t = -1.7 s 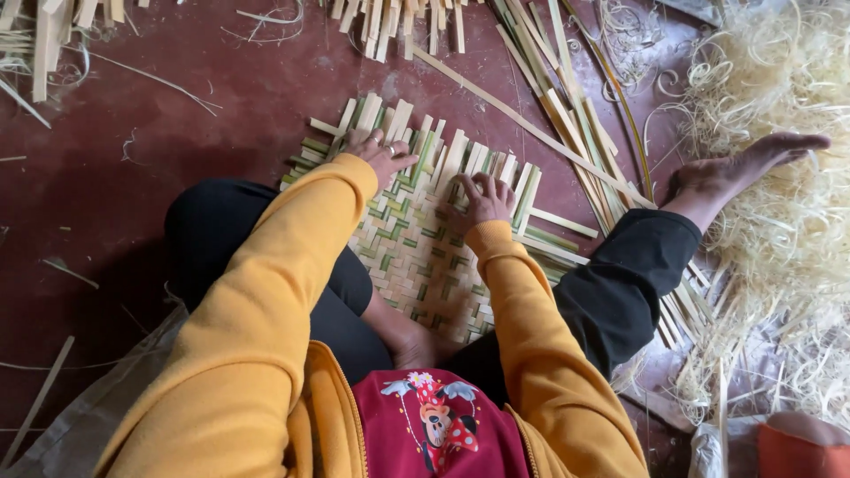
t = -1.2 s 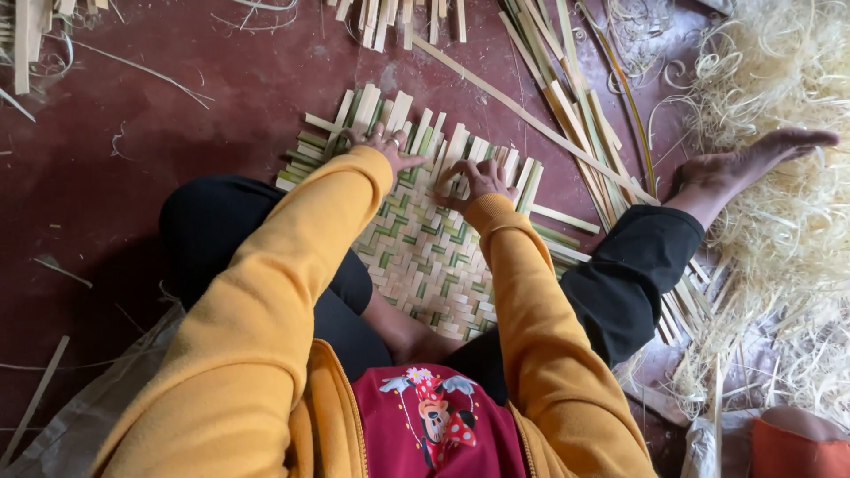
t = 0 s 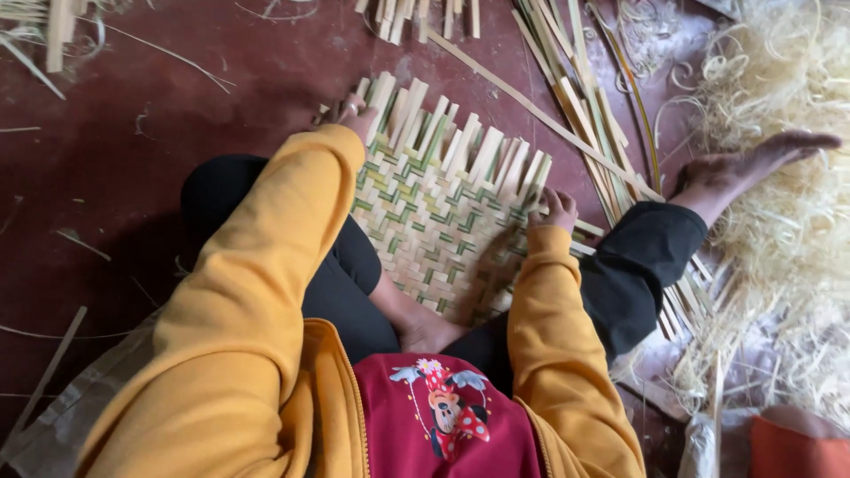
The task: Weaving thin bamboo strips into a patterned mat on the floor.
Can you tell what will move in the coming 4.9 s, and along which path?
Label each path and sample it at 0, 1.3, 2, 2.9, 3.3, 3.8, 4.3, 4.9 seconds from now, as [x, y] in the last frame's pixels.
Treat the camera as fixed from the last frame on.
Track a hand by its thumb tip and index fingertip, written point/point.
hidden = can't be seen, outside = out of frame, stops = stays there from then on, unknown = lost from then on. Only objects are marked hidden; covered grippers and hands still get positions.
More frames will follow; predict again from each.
long pale bamboo strip: [545, 116] [545, 116] [545, 116] [543, 112] [524, 112] [490, 113] [468, 127] [466, 126]
left hand: [369, 136]/[363, 112] [376, 135]/[385, 132] [366, 146]/[390, 117] [357, 181]/[360, 165] [359, 175]/[363, 155] [350, 151]/[367, 119] [372, 126]/[353, 106] [351, 116]/[364, 90]
right hand: [532, 210]/[542, 189] [484, 198]/[488, 189] [502, 183]/[538, 163] [569, 154]/[586, 121] [580, 147]/[579, 149] [529, 177]/[532, 164] [525, 200]/[529, 195] [526, 191]/[521, 184]

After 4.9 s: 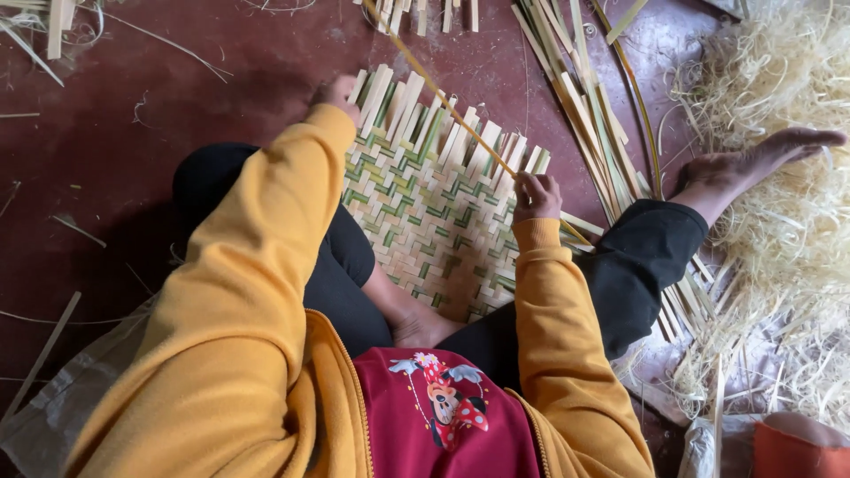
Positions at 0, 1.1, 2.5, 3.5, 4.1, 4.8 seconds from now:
long pale bamboo strip: [458, 119] [389, 71] [506, 78] [468, 163] [466, 164] [464, 176]
left hand: [344, 112]/[358, 86] [408, 91]/[406, 82] [435, 128]/[439, 110] [372, 164]/[407, 136] [362, 122]/[374, 116] [358, 126]/[362, 113]
right hand: [520, 185]/[515, 178] [446, 163]/[449, 146] [509, 138]/[505, 121] [514, 188]/[503, 185] [472, 176]/[462, 156] [379, 169]/[387, 135]

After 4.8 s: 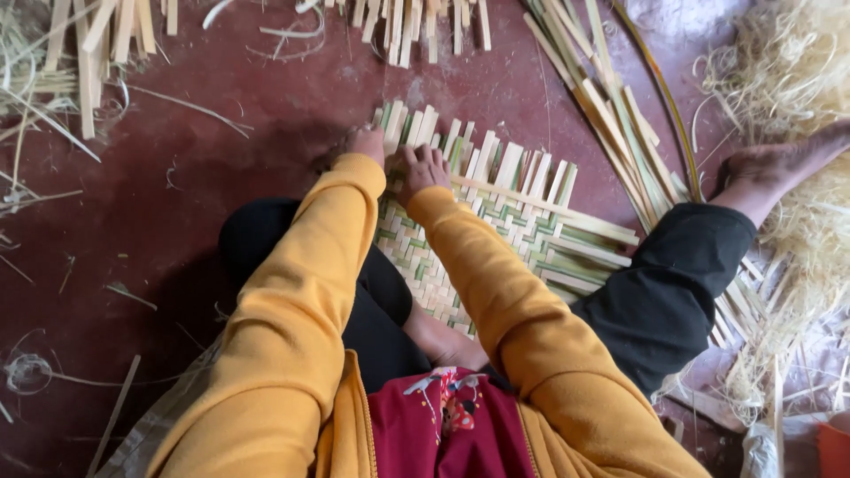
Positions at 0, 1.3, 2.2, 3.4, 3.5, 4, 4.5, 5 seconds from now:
long pale bamboo strip: [481, 187] [507, 199] [488, 185] [493, 188] [499, 201] [496, 210] [494, 213] [489, 170]
left hand: [370, 148]/[374, 135] [427, 162]/[436, 169] [434, 159]/[439, 163] [464, 185]/[471, 180] [464, 186]/[467, 189] [461, 191]/[463, 192] [463, 194]/[466, 197] [461, 178]/[467, 177]
right hand: [395, 191]/[399, 156] [452, 141]/[464, 119] [441, 173]/[446, 168] [470, 225]/[467, 218] [477, 222]/[475, 218] [489, 157]/[486, 155] [474, 160]/[476, 149] [468, 192]/[466, 187]

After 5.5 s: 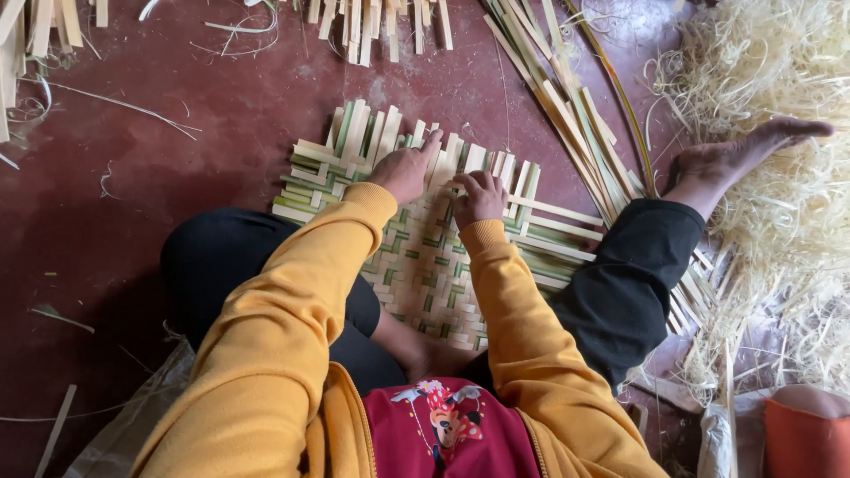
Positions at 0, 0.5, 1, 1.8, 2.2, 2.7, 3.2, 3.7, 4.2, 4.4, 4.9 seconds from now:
long pale bamboo strip: [452, 183] [454, 187] [465, 197] [464, 162] [454, 181] [453, 184] [451, 182] [445, 179] [445, 179] [446, 179] [461, 182]
left hand: [413, 170]/[437, 133] [430, 167]/[452, 141] [447, 186]/[452, 191] [445, 170]/[450, 169] [432, 176]/[450, 143] [401, 189]/[430, 158] [337, 164]/[358, 145] [404, 168]/[413, 120] [407, 184]/[404, 146] [419, 173]/[417, 133] [475, 186]/[476, 184]
right hand: [461, 199]/[453, 180] [463, 214]/[449, 188] [459, 210]/[461, 191] [472, 189]/[467, 186] [488, 179]/[484, 159] [469, 202]/[463, 176] [398, 192]/[413, 162] [415, 159]/[443, 122] [454, 181]/[470, 152] [507, 192]/[511, 173] [503, 163]/[510, 133]

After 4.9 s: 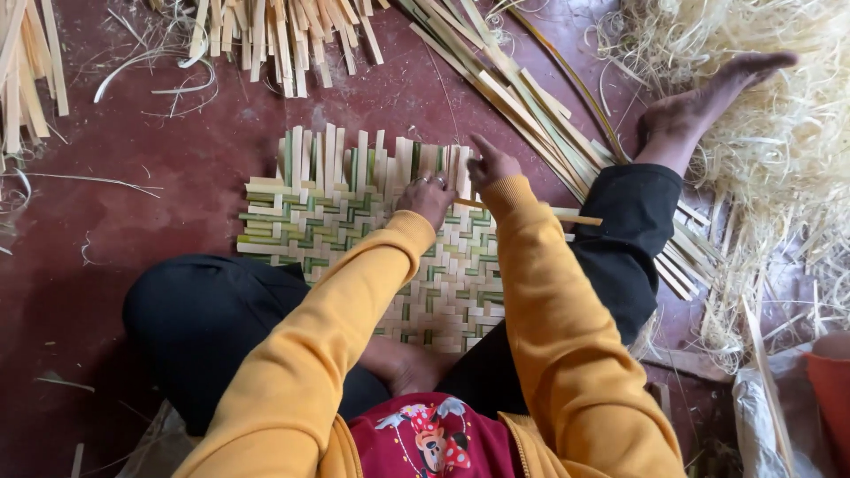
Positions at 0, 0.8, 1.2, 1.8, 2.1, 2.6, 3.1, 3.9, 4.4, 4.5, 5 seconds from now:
long pale bamboo strip: [432, 197] [419, 185] [416, 200] [415, 204] [415, 204] [424, 200] [411, 196] stops
left hand: [450, 196]/[450, 194] [441, 187]/[441, 186] [420, 197]/[436, 152] [431, 199]/[433, 147] [451, 205]/[463, 197] [460, 202]/[466, 204] [454, 198]/[468, 156] [437, 233]/[449, 191] [356, 204]/[340, 171] [359, 205]/[352, 162] [372, 216]/[390, 179]
right hand: [471, 168]/[472, 137] [457, 197]/[449, 197] [474, 191]/[474, 168] [471, 202]/[465, 200] [475, 177]/[474, 148] [495, 187]/[495, 182] [507, 187]/[517, 165] [490, 193]/[502, 169] [416, 232]/[433, 191] [412, 235]/[432, 193] [385, 220]/[406, 196]

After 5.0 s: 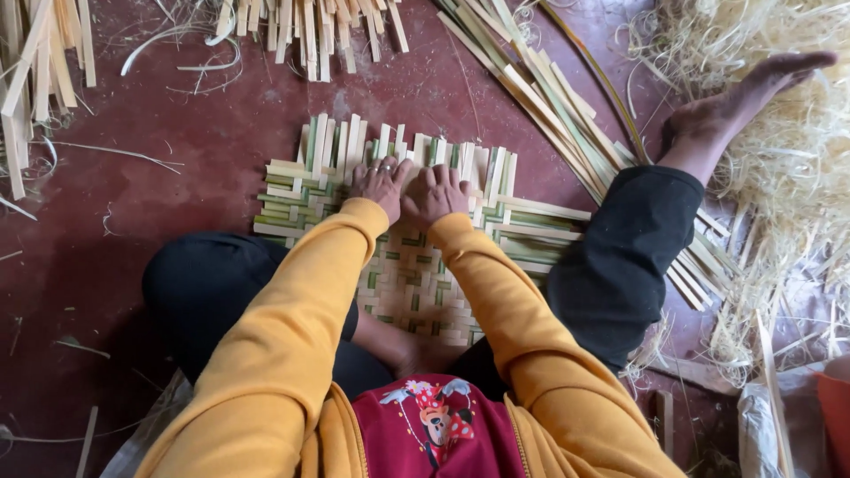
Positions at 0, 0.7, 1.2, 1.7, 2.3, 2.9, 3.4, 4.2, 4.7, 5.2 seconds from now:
few yellow-green bamboo strips: hidden hidden hidden hidden [563, 119] [572, 16] [473, 42] [598, 144] [597, 149] [610, 136]
left hand: [389, 198]/[409, 163] [395, 191]/[406, 154] [351, 163]/[327, 140] [339, 216]/[329, 170] [339, 220]/[329, 163] [330, 219]/[325, 160] [335, 219]/[326, 159] [330, 216]/[327, 161] [342, 213]/[328, 159] [327, 189]/[307, 155]
right hand: [403, 202]/[424, 180] [413, 211]/[428, 176] [464, 187]/[497, 162] [541, 176]/[542, 174] [564, 163]/[568, 158] [597, 63]/[592, 53] [532, 85]/[556, 80] [614, 125]/[627, 116] [620, 179]/[635, 165] [621, 153]/[625, 152]

